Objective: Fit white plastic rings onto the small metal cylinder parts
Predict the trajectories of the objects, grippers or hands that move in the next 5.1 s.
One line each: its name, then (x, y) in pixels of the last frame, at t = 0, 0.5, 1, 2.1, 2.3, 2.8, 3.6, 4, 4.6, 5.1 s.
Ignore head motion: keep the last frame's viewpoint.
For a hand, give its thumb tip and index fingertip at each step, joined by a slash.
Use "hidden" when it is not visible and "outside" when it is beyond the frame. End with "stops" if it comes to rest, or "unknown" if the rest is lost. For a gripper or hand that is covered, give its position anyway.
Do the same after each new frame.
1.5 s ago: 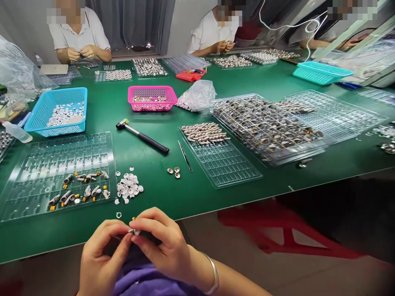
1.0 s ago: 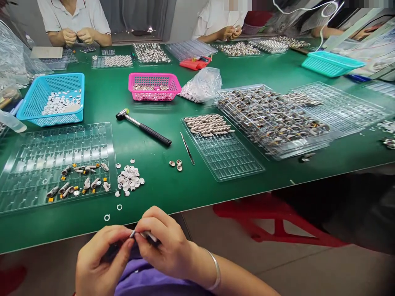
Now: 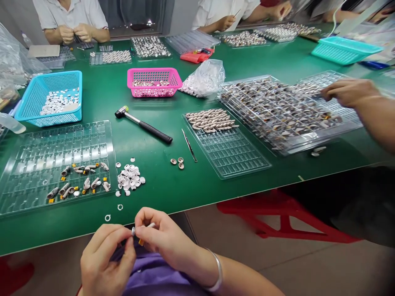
white earbud body with yellow-taped component: (143, 230) (158, 223) (154, 222) (141, 227) (140, 223) (137, 225) (137, 227) (138, 228) (138, 230) (139, 227)
small round white plastic piece: (118, 194) (118, 194) (119, 194) (119, 222) (125, 225) (128, 228) (128, 231) (128, 232) (130, 233) (134, 226)
left hand: (126, 237)/(133, 239) (119, 220)/(120, 223) (117, 197)/(115, 200) (119, 223)/(124, 218) (126, 230)/(126, 224) (131, 235)/(130, 226) (126, 236)/(124, 226) (121, 243)/(118, 232) (125, 238)/(118, 221) (128, 228)/(117, 212)
right hand: (131, 232)/(140, 232) (147, 226)/(153, 226) (143, 228)/(150, 226) (130, 230)/(138, 229) (134, 229)/(136, 230) (133, 231)/(135, 232) (133, 233)/(139, 233) (131, 236)/(135, 233) (135, 238)/(135, 233) (134, 234)/(138, 226)

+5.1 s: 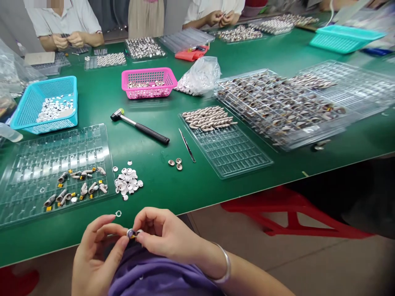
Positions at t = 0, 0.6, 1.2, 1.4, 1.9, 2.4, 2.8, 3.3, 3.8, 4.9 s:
white earbud body with yellow-taped component: (136, 234) (160, 216) (193, 170) (183, 163) (159, 221) (158, 225) (159, 227) (158, 228) (158, 227) (152, 228)
small round white plastic piece: (130, 234) (156, 214) hidden hidden hidden hidden hidden hidden hidden hidden
round earbud cap with metallic interior: (172, 163) (172, 163) (167, 160) (163, 174) (147, 221) (148, 225) (148, 224) (147, 228) (147, 235) (146, 232)
left hand: (125, 236)/(113, 219) (149, 215)/(153, 213) (166, 162)/(167, 164) (159, 178)/(162, 178) (147, 229)/(146, 216) (148, 233)/(150, 224) (146, 233)/(148, 225) (147, 236)/(146, 228) (143, 243)/(147, 235) (145, 236)/(146, 232)
right hand: (130, 242)/(136, 233) (160, 218)/(161, 217) (192, 174)/(196, 177) (179, 165)/(182, 168) (158, 220)/(161, 222) (155, 227)/(158, 231) (157, 226)/(160, 233) (154, 230)/(159, 235) (151, 237)/(153, 232) (150, 232)/(148, 233)

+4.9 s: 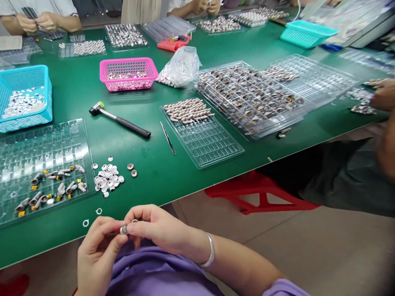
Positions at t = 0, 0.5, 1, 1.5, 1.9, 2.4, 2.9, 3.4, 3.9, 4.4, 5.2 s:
white earbud body with yellow-taped component: (130, 225) (132, 236) (134, 237) (136, 234) (134, 229) (136, 234) (137, 238) (137, 245) (137, 244) (136, 245) (136, 235)
round earbud cap with metallic interior: (123, 230) (133, 238) (134, 238) (130, 232) (130, 228) (136, 234) (137, 238) (137, 245) (137, 244) (136, 245) (132, 237)
left hand: (123, 234)/(124, 230) (129, 240)/(131, 232) (132, 241)/(133, 234) (133, 237)/(132, 231) (132, 232)/(126, 223) (124, 239)/(133, 236) (125, 246)/(135, 242) (120, 252)/(134, 249) (121, 253)/(133, 249) (121, 253)/(133, 248) (129, 243)/(129, 239)
right hand: (124, 231)/(126, 231) (135, 239)/(128, 235) (137, 239)/(130, 236) (135, 243)/(127, 229) (138, 234)/(124, 225) (134, 244)/(130, 230) (135, 253)/(133, 234) (134, 261)/(133, 239) (135, 260)/(132, 240) (134, 262)/(133, 242) (132, 248)/(131, 236)

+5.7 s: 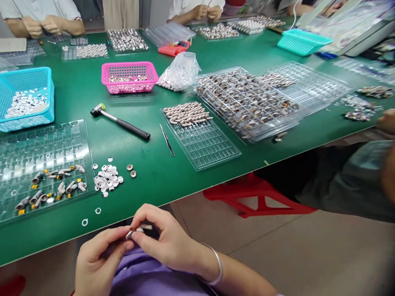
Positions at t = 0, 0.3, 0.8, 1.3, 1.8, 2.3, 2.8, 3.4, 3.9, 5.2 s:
white earbud body with yellow-taped component: (139, 230) (139, 233) (133, 235) (133, 232) (132, 232) (132, 234) (132, 234) (132, 232) (132, 235) (132, 244)
round earbud cap with metallic interior: (130, 235) (131, 241) (127, 235) (124, 222) (128, 224) (137, 230) (143, 235) (124, 226) (136, 232) (137, 249)
left hand: (130, 242)/(130, 230) (124, 245)/(133, 238) (122, 239)/(129, 233) (122, 232)/(120, 219) (127, 233)/(123, 234) (127, 235)/(127, 238) (128, 231)/(126, 236) (129, 241)/(126, 240) (131, 241)/(128, 244) (132, 240)/(127, 239)
right hand: (133, 236)/(132, 234) (133, 240)/(132, 242) (134, 234)/(129, 235) (136, 240)/(130, 228) (136, 241)/(131, 226) (137, 241)/(134, 229) (137, 241)/(139, 232) (131, 240)/(128, 227) (131, 242)/(133, 232) (130, 250)/(132, 239)

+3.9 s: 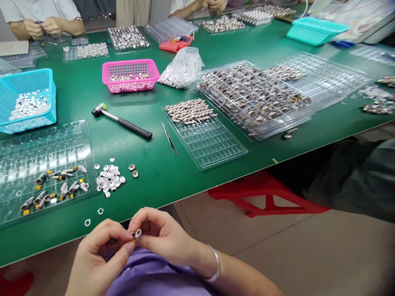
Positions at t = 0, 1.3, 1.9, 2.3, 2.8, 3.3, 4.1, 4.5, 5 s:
white earbud body with yellow-taped component: (134, 236) (134, 246) (136, 240) (136, 238) (132, 245) (131, 238) (131, 235) (133, 236) (131, 241)
round earbud cap with metallic interior: (138, 234) (139, 250) (140, 242) (141, 239) (138, 254) hidden hidden hidden (137, 243)
left hand: (133, 242)/(130, 245) (134, 242)/(129, 241) (127, 244)/(134, 238) (125, 245)/(133, 236) (133, 246)/(128, 242) (129, 246)/(128, 244) (129, 239)/(127, 241) (132, 237)/(128, 233) (128, 244)/(132, 238)
right hand: (133, 244)/(135, 233) (132, 251)/(134, 241) (132, 246)/(136, 232) (134, 244)/(139, 230) (130, 250)/(135, 238) (132, 246)/(134, 258) (133, 245)/(134, 241) (137, 242)/(131, 242) (133, 246)/(121, 240)

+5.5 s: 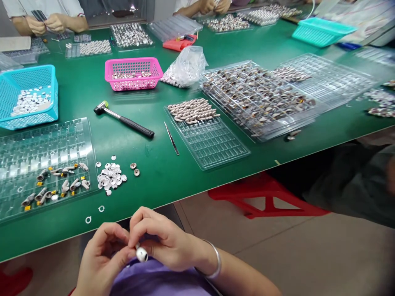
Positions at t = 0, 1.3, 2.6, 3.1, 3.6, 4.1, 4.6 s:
white earbud body with yellow-taped component: (138, 248) (131, 236) (133, 237) stops
round earbud cap with metallic interior: (142, 255) hidden (133, 241) stops
left hand: (134, 247)/(126, 241) (130, 240)/(129, 235) (132, 244)/(130, 239) (129, 247)/(129, 240) (130, 245)/(131, 237) (131, 249)/(133, 240) (131, 247)/(135, 239)
right hand: (137, 245)/(132, 253) (137, 238)/(127, 235) (140, 241)/(132, 241) (142, 242)/(133, 242) stops

